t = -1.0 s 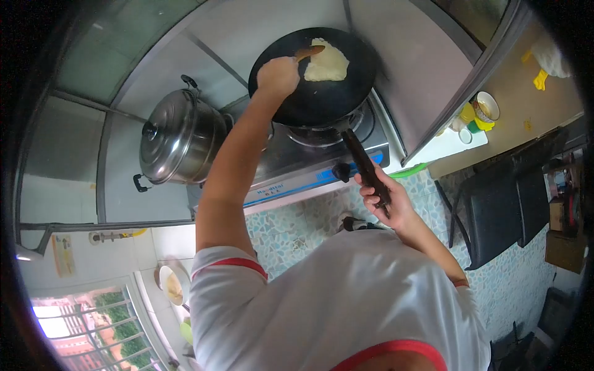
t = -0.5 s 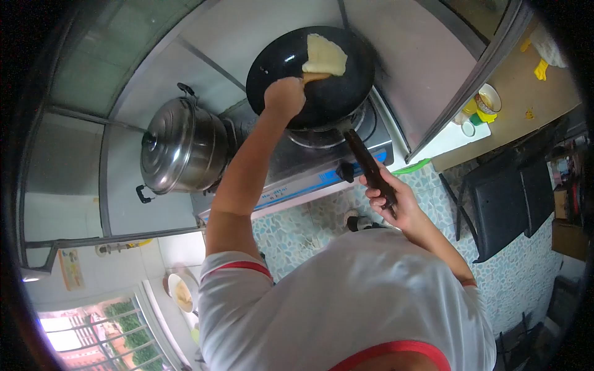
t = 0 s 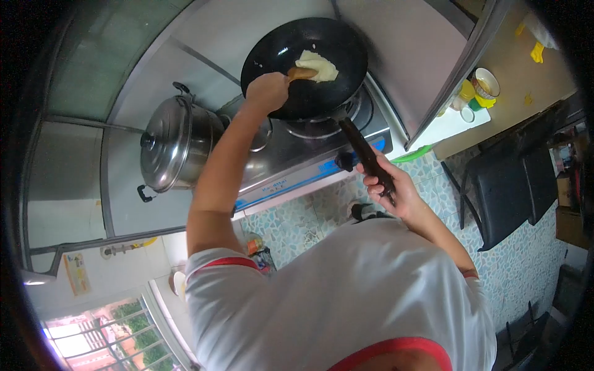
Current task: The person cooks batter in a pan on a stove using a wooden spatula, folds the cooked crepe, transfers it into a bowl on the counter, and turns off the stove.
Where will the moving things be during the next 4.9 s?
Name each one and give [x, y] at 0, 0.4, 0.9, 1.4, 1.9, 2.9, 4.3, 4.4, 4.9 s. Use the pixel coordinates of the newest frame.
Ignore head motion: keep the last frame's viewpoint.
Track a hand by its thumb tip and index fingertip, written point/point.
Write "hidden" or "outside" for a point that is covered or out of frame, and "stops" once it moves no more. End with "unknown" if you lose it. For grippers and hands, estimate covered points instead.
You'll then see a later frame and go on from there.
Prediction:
wooden spatula: [297, 74] [301, 73] [294, 77] [258, 98] [249, 159] [295, 77] [212, 240] [208, 269] [192, 305]
pale yellow crepe: [318, 66] [319, 72] [316, 77] [313, 79] [313, 79] [316, 63] [188, 223] [185, 258] [180, 304]
left hand: [285, 85]/[283, 86] [287, 84]/[286, 84] [276, 84]/[275, 81] [238, 121]/[234, 112] [257, 209]/[249, 197] [285, 98]/[279, 98] [228, 268]/[224, 263] [225, 289]/[221, 285] [198, 316]/[200, 316]
right hand: [382, 158]/[369, 147] [380, 158]/[368, 146] [380, 158]/[367, 147] [375, 158]/[359, 154] [343, 171]/[354, 161] [385, 154]/[363, 168] [377, 176]/[359, 182] [371, 187]/[358, 195] [303, 242]/[301, 243]

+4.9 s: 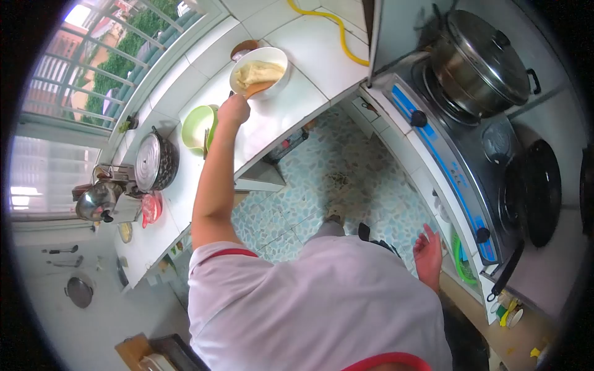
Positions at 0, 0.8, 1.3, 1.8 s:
wooden spatula: [252, 89] [247, 68] [259, 83] [259, 83]
left hand: [242, 104]/[241, 106] [243, 80]/[242, 81] [258, 120]/[256, 123] [342, 178]/[341, 188]
right hand: [439, 233]/[427, 225] [399, 204]/[394, 199] [401, 211]/[397, 210] [418, 224]/[411, 233]

